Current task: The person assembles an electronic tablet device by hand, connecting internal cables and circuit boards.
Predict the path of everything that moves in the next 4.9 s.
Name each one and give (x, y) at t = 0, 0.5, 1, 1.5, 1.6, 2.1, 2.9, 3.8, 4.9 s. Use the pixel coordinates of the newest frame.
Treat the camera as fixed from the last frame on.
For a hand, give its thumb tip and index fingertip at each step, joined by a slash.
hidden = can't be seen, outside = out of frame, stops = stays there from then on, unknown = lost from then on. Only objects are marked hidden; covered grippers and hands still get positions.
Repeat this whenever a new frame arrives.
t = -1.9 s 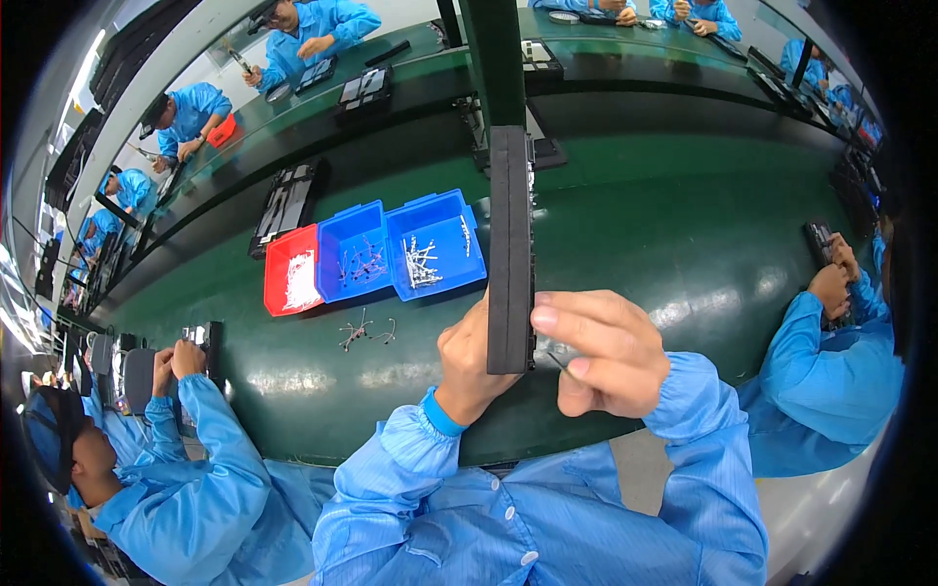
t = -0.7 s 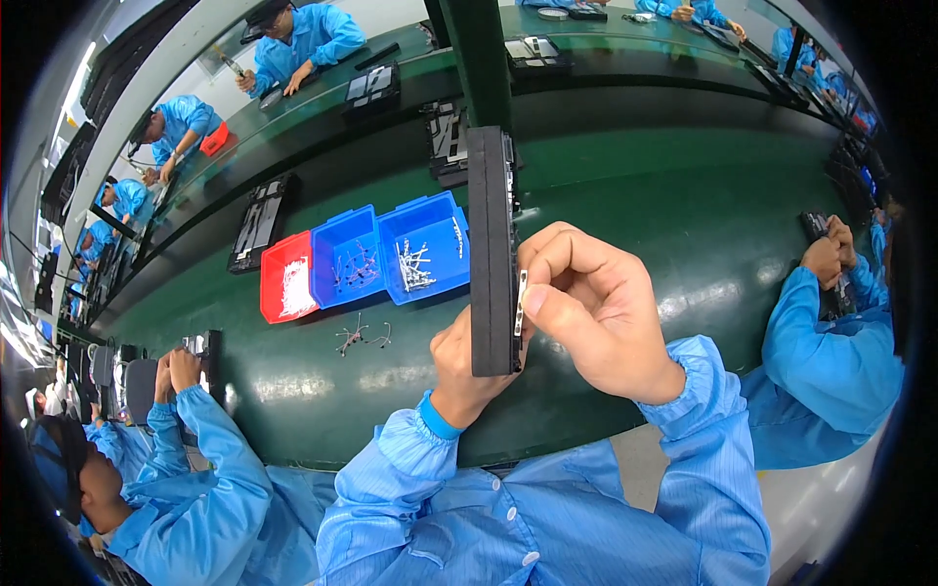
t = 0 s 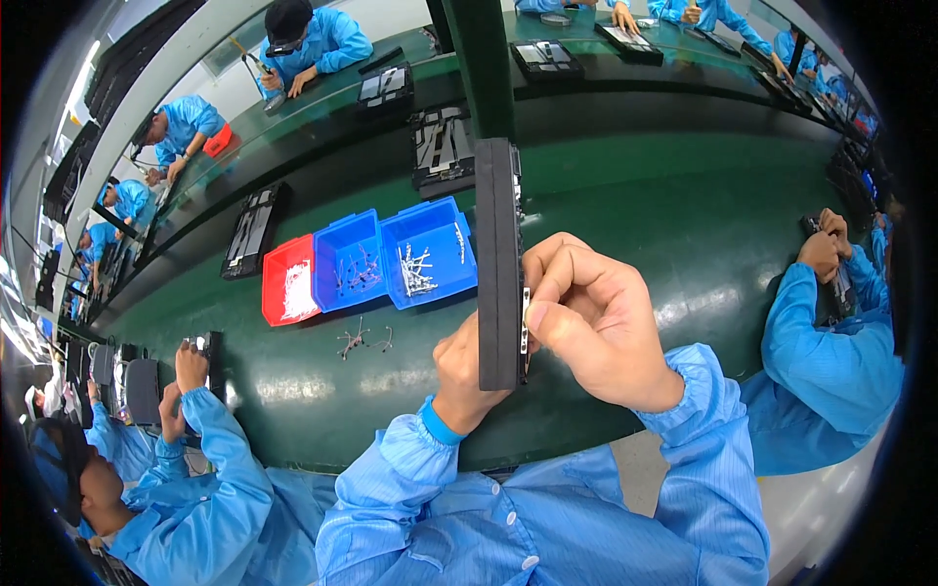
open tablet on black foam tray: (500, 264) (501, 267) (505, 268) (507, 262) (511, 261) (513, 263) (599, 251) (396, 183) (396, 183)
open tablet on black foam tray: (444, 149) (444, 149) (444, 149) (444, 149) (444, 149) (444, 149) (444, 149) (341, 182) (509, 312)
left hand: (532, 340)/(517, 312) (528, 335)/(516, 306) (526, 331)/(510, 285) (527, 328)/(513, 287) (528, 330)/(511, 285) (531, 331)/(499, 273) (557, 349)/(538, 323) (373, 346)/(364, 338) (359, 342)/(359, 338)
right hand: (529, 322)/(538, 321) (535, 320)/(539, 322) (539, 296)/(535, 301) (539, 320)/(533, 277) (539, 321)/(536, 276) (539, 347)/(541, 281) (676, 275)/(655, 287) (387, 204)/(380, 173) (595, 393)/(613, 317)

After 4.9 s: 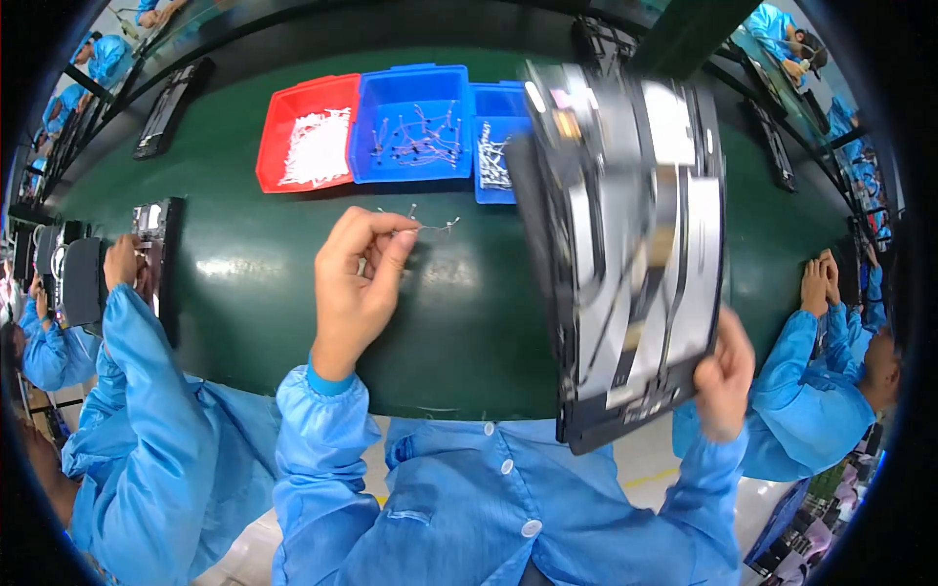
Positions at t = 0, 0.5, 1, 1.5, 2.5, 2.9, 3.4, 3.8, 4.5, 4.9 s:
open tablet on black foam tray: (627, 249) (614, 337) (610, 339) (600, 350) (586, 350) stops
thin wire with tiny microphone: (437, 226) (454, 254) (470, 280) (584, 326) (555, 320) (535, 300) (535, 304) (535, 302) (539, 304) (545, 301)
left hand: (407, 236)/(408, 229) (445, 263)/(442, 260) (466, 284)/(469, 280) (583, 331)/(582, 325) (541, 319)/(552, 309) (527, 303)/(520, 298) (529, 303)/(521, 307) (532, 301)/(521, 307) (528, 306)/(525, 305) (537, 302)/(528, 294)
right hand: (702, 364)/(704, 287) (673, 355)/(687, 330) (652, 267)/(652, 243) (635, 285)/(635, 261) (580, 332)/(582, 321) (563, 315)/(565, 306) (556, 325)/(559, 310) (558, 324)/(560, 310) (566, 319)/(569, 309) (576, 310)/(582, 306)

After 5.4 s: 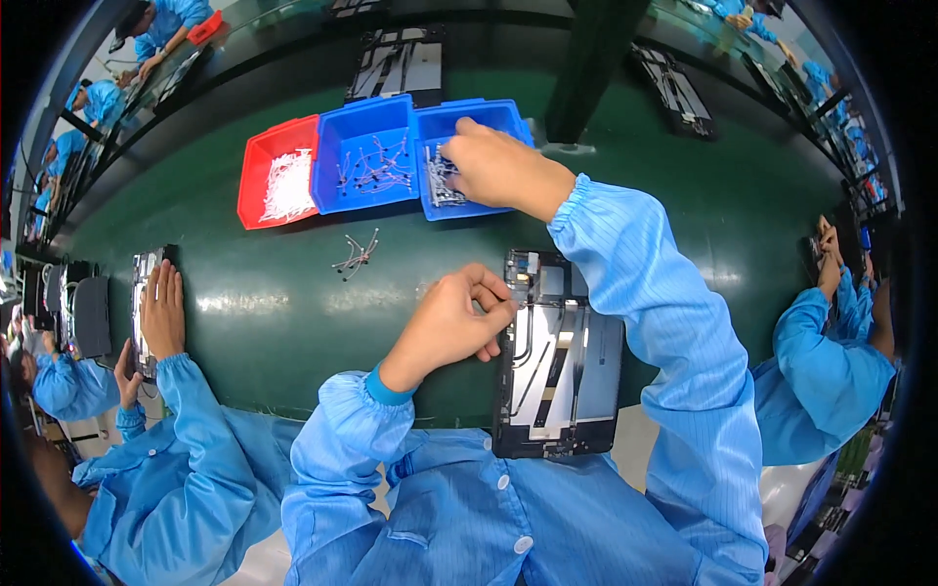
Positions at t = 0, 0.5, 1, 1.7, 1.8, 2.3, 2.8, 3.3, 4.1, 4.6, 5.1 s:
open tablet on black foam tray: (561, 355) (561, 355) (561, 355) (561, 355) (561, 355) (561, 355) (560, 355) (612, 205) (585, 191) (596, 198) (596, 199)
small silver button strip: hidden hidden (477, 197) (513, 262) (515, 269) (581, 292) (602, 311) (735, 269) (675, 275) stops
left hand: (514, 308)/(503, 301) (514, 300)/(506, 296) (480, 249)/(478, 249) (515, 286)/(511, 282) (507, 279)/(505, 277) (303, 185)/(313, 191) (518, 369)/(499, 335) (616, 306)/(618, 281) (578, 262)/(577, 197) (575, 272)/(584, 198) (588, 266)/(587, 218)
right hand: (459, 172)/(456, 157) (465, 179)/(464, 173) (478, 194)/(486, 194) (525, 267)/(520, 265) (526, 276)/(523, 276) (573, 299)/(581, 297) (608, 317)/(609, 314) (739, 270)/(734, 268) (682, 274)/(685, 269) (680, 279)/(684, 283) (693, 267)/(688, 267)

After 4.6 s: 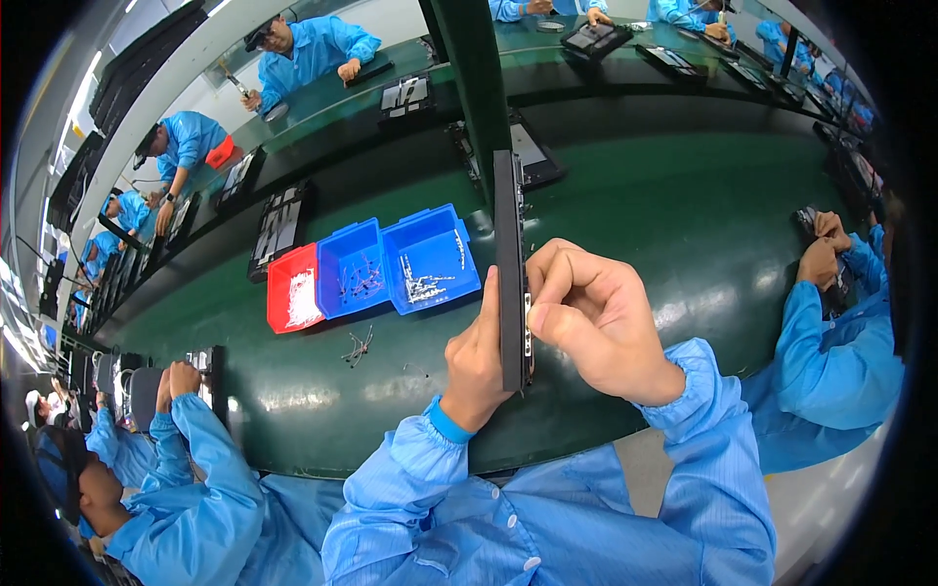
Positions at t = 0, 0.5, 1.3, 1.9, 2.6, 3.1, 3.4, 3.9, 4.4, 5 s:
open tablet on black foam tray: (511, 270) (510, 270) (517, 269) (521, 270) (614, 284) (595, 140) (536, 152) stops
open tablet on black foam tray: (525, 151) (525, 151) (525, 151) (525, 151) (525, 151) (525, 151) (525, 151) (395, 175) (338, 179) (581, 380)
thin wire with tiny microphone: (414, 370) (414, 370) (414, 370) (414, 370) (414, 370) (414, 370) (411, 367) (406, 361) (402, 355) (460, 361)
left hand: (517, 333)/(494, 274) (527, 325)/(502, 288) (528, 321)/(495, 266) (538, 329)/(523, 314) (602, 334)/(591, 318) (416, 375)/(407, 354) (422, 381)/(422, 374) (433, 394)/(438, 375) (399, 363)/(395, 358) (454, 369)/(454, 363)
right hand: (534, 320)/(542, 323) (542, 308)/(542, 309) (544, 317)/(541, 262) (543, 347)/(551, 281) (696, 329)/(678, 324) (639, 165)/(633, 168) (476, 202)/(475, 177) (423, 172)/(438, 176) (368, 146)/(380, 151) (625, 441)/(632, 428)

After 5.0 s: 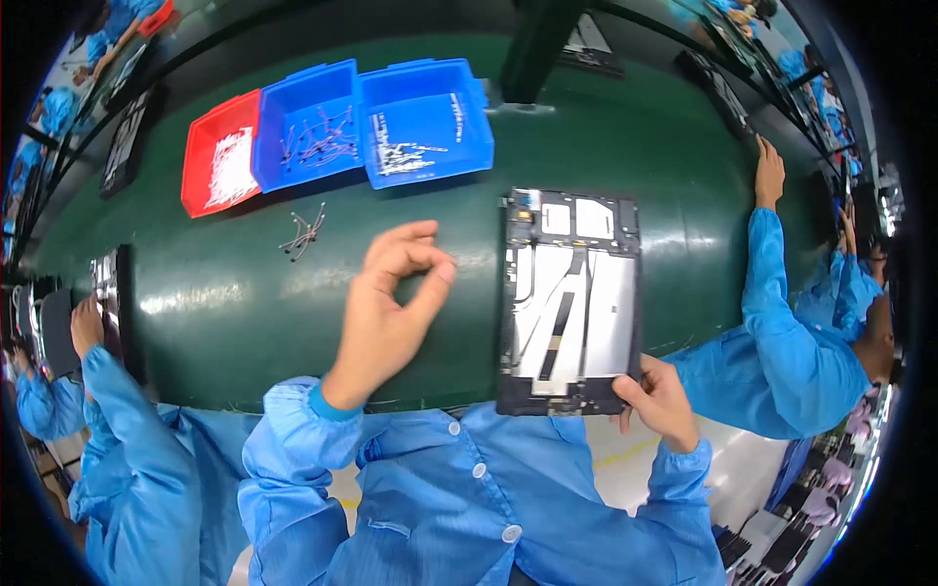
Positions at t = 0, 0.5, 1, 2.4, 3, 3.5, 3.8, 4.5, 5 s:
open tablet on black foam tray: (570, 300) (540, 299) (541, 315) stops
thin wire with tiny microphone: (453, 262) (534, 287) (488, 299) (499, 297) (479, 267) (479, 270) (477, 270) (476, 270) (490, 266)
left hand: (445, 273)/(446, 264) (531, 303)/(530, 295) (477, 301)/(475, 290) (479, 304)/(484, 287) (465, 267)/(457, 261) (469, 273)/(461, 273) (467, 273)/(459, 275) (467, 270)/(457, 272) (476, 267)/(464, 259)
right hand: (622, 378)/(621, 362) (564, 232)/(597, 190) (533, 310)/(533, 255) (518, 311)/(527, 297) (508, 278)/(515, 267) (506, 278)/(510, 268) (504, 281)/(517, 270) (507, 280)/(514, 270) (520, 273)/(530, 270)

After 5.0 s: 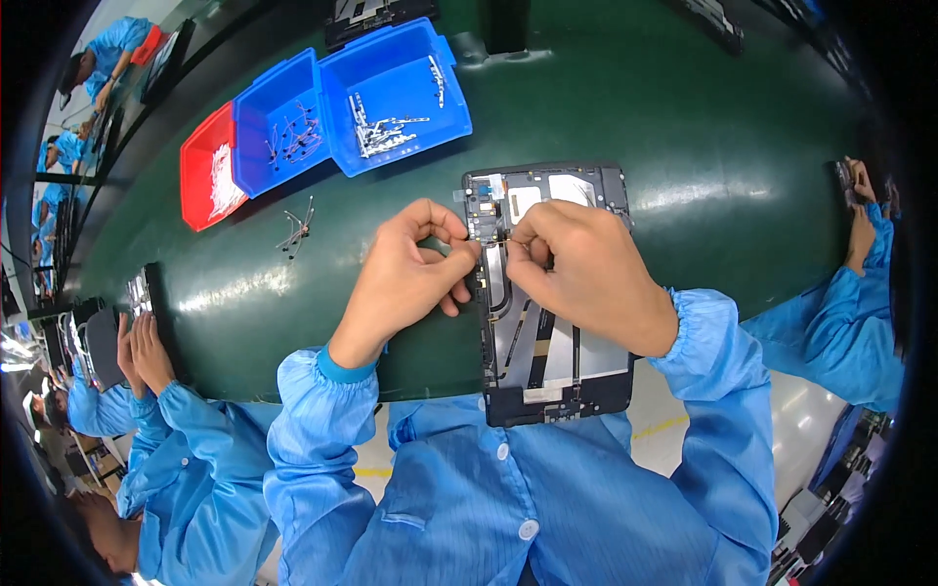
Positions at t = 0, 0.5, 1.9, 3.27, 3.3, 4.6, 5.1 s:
open tablet on black foam tray: (550, 294) (550, 294) (550, 294) (547, 83) (550, 86) (536, 102) (534, 103)
small silver button strip: hidden hidden (435, 215) (706, 225) (694, 218) (650, 238) (657, 247)
left hand: (476, 245)/(464, 237) (485, 244)/(471, 234) (410, 195)/(424, 211) (555, 194)/(551, 156) (552, 195)/(551, 152) (550, 209)/(553, 161) (556, 206)/(546, 160)
right hand: (523, 251)/(535, 247) (413, 117)/(415, 108) (454, 223)/(453, 211) (746, 206)/(729, 208) (725, 202)/(711, 206) (667, 228)/(670, 243) (682, 219)/(679, 208)

